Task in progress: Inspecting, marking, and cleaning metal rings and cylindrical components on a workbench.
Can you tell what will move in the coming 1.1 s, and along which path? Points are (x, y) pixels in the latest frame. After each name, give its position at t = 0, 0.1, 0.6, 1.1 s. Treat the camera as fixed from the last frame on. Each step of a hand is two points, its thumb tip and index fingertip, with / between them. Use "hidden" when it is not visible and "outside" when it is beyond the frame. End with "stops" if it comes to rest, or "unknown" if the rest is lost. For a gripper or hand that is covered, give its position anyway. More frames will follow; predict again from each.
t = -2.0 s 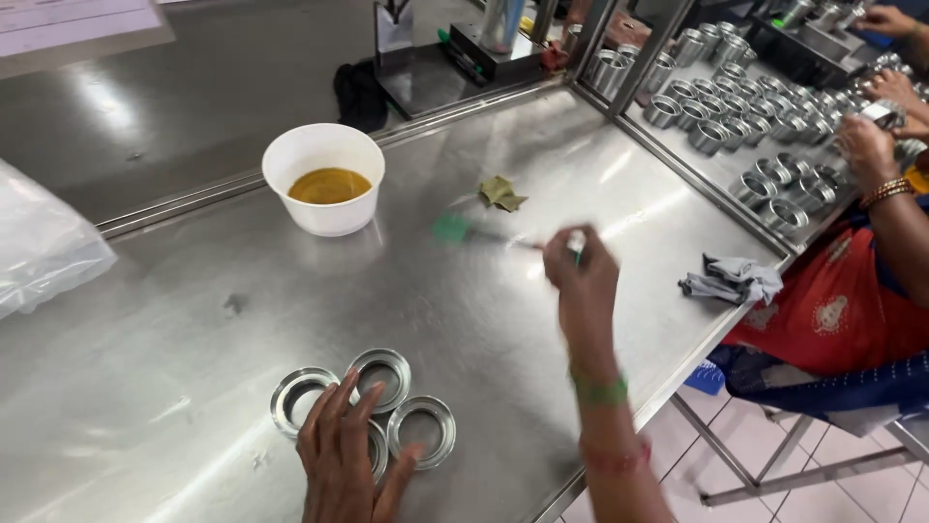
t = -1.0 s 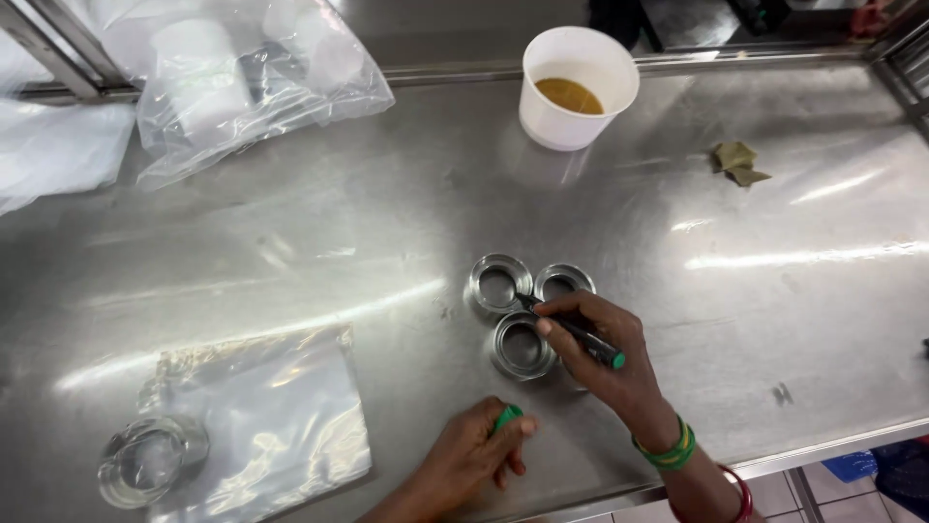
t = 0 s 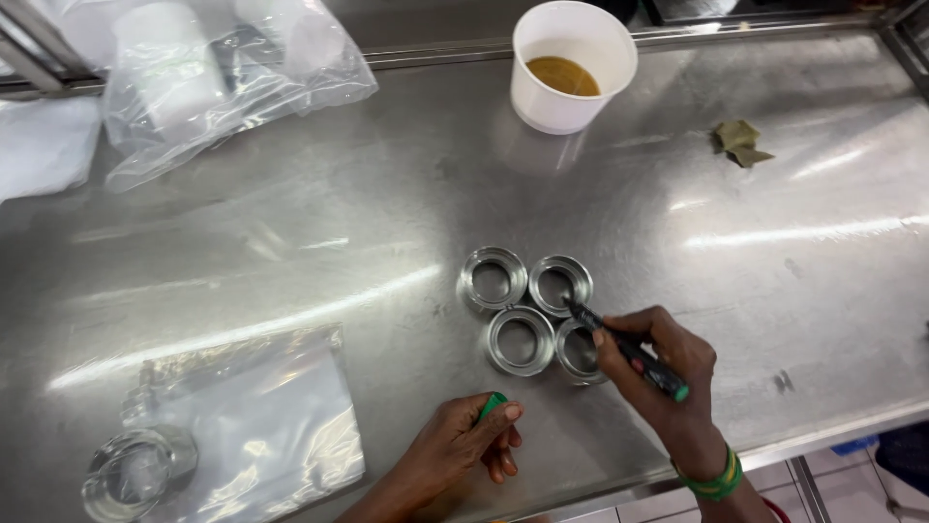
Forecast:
black marker with green end: (627, 350) (637, 339) (636, 360) (705, 398)
left hand: (512, 405)/(507, 440) (512, 405)/(508, 439) (507, 406)/(507, 431) (512, 404)/(511, 388)
right hand: (598, 332)/(610, 320) (609, 328)/(620, 317) (604, 348)/(619, 336) (682, 368)/(680, 369)

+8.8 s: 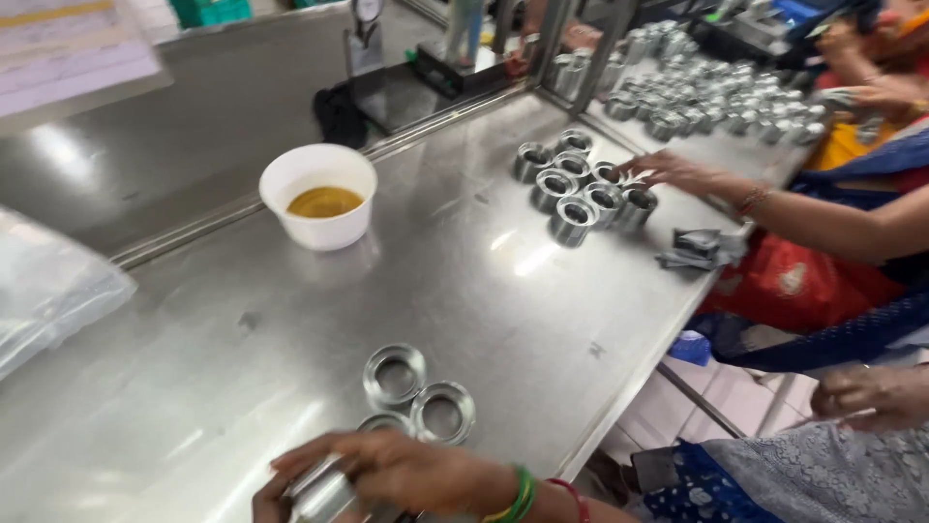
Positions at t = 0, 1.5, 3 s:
shiny metal ring: (322, 491) (6, 482) (6, 482)
shiny metal ring: (393, 375) (393, 375) (438, 409)
shiny metal ring: (443, 414) (305, 469) (268, 405)
small olive-green cloth: hidden (413, 420) (543, 369)
right hand: (364, 497)/(283, 459) (415, 424)/(393, 383) (530, 366)/(547, 326)

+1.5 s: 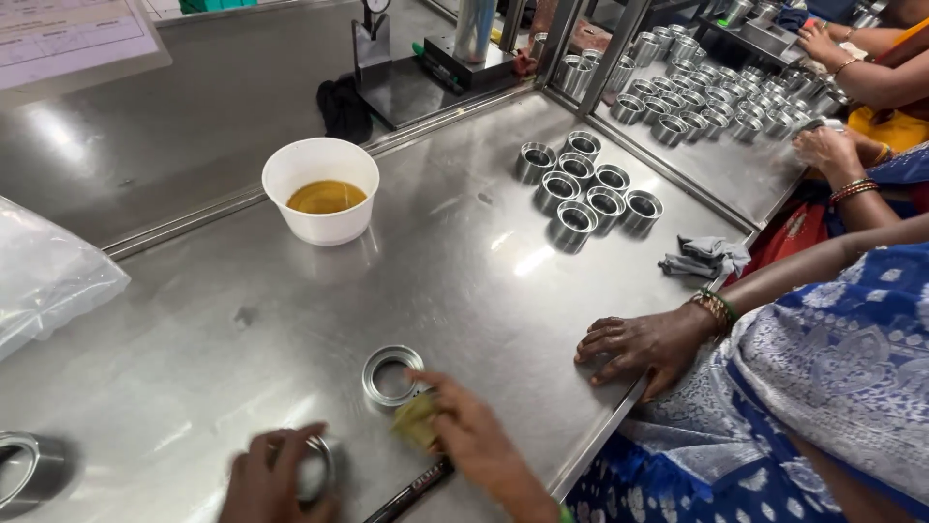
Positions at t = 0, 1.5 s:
shiny metal ring: (392, 375) (443, 411)
shiny metal ring: (305, 468) (269, 402)
small olive-green cloth: (417, 421) (549, 373)
left hand: (341, 480)/(317, 424) (456, 446)/(467, 365)
right hand: (419, 426)/(397, 384) (536, 369)/(553, 329)

